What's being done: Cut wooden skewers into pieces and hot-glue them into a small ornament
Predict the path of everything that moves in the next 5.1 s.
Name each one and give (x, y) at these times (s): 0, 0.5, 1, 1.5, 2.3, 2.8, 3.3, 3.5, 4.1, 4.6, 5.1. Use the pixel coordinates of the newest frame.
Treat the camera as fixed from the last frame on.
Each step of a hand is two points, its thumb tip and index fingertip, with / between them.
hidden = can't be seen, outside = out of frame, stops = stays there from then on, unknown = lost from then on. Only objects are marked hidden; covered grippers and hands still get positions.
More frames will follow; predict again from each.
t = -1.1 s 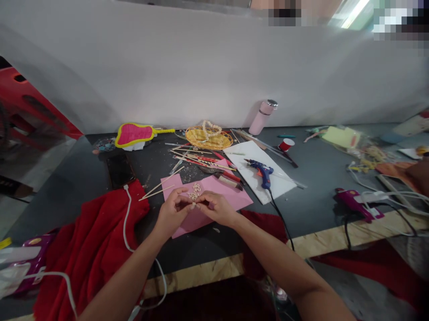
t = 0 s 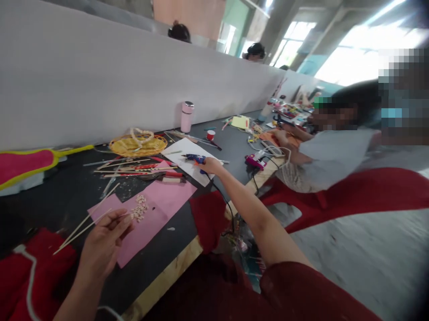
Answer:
small ornament of glued wooden pieces: (132, 215) (124, 216) (115, 214) stops
blue hot glue gun: (198, 160) (200, 155) (153, 187) (153, 185) (142, 198) (143, 198) (143, 198) (143, 198) (143, 199) (147, 193) (194, 158)
left hand: (131, 217)/(125, 211) (123, 218)/(119, 211) (114, 216)/(112, 211) stops
right hand: (198, 165)/(203, 167) (199, 160)/(195, 161) (160, 197)/(156, 196) (162, 191)/(158, 196) (156, 202)/(155, 211) (156, 202)/(158, 211) (156, 203)/(158, 212) (156, 203)/(158, 212) (156, 203)/(156, 211) (163, 190)/(161, 203) (196, 153)/(196, 163)

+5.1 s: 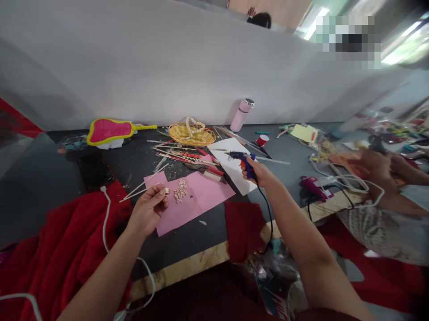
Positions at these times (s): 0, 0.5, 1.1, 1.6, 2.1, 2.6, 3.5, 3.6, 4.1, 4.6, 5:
small ornament of glued wooden pieces: (167, 190) (166, 191) (168, 192) (173, 193) (175, 195) (176, 197) stops
left hand: (166, 192)/(164, 188) (165, 191)/(163, 188) (167, 193)/(166, 189) (172, 195)/(169, 190) (176, 197)/(173, 192) (175, 196)/(172, 192) (177, 198)/(173, 192) stops
right hand: (247, 156)/(242, 167) (241, 165)/(245, 168) (187, 194)/(187, 191) (186, 192)/(183, 191) (181, 199)/(179, 198) (182, 200)/(180, 200) (182, 200)/(179, 201) (182, 201)/(180, 201) (181, 206)/(175, 196) (182, 202)/(178, 198) (182, 202)/(178, 198)

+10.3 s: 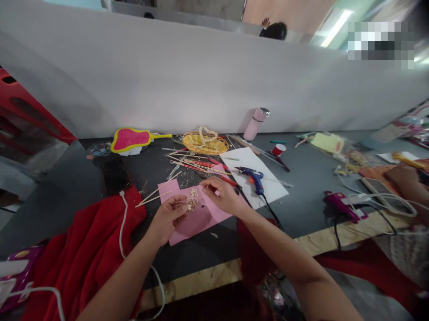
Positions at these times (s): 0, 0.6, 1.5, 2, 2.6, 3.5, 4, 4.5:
small ornament of glued wooden pieces: (190, 206) (187, 206) (187, 207) (189, 207) (190, 207) (190, 207) (180, 199) (181, 200)
blue hot glue gun: (254, 177) (254, 177) (254, 177) (254, 176) (254, 176) (261, 170) (220, 184) (213, 195)
yellow woven basket: (206, 144) (201, 142) (187, 151) stops
left hand: (188, 206)/(185, 198) (186, 205)/(184, 199) (186, 206)/(184, 200) (188, 208)/(186, 200) (189, 208)/(187, 199) (189, 208)/(187, 201) (179, 200)/(176, 194) (179, 201)/(176, 194)
right hand: (205, 189)/(201, 186) (214, 152)/(214, 152) (198, 164)/(195, 163) (233, 161)/(227, 159) (255, 183)/(254, 179) (260, 171)/(254, 173) (222, 192)/(215, 195) (218, 201)/(212, 211)

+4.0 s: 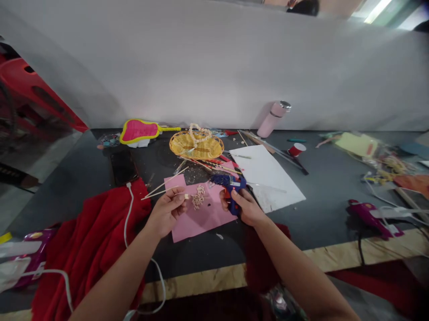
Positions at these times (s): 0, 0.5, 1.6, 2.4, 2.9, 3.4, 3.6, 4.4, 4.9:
blue hot glue gun: (231, 184) (222, 195) (221, 196) (232, 188) (265, 175) stops
right hand: (232, 192)/(224, 195) (227, 202)/(219, 211) (225, 203)/(221, 213) (237, 189)/(225, 195) (263, 173)/(258, 173) (270, 184)/(270, 186) (241, 185)/(234, 180) (207, 205)/(200, 204) (205, 205)/(200, 203)

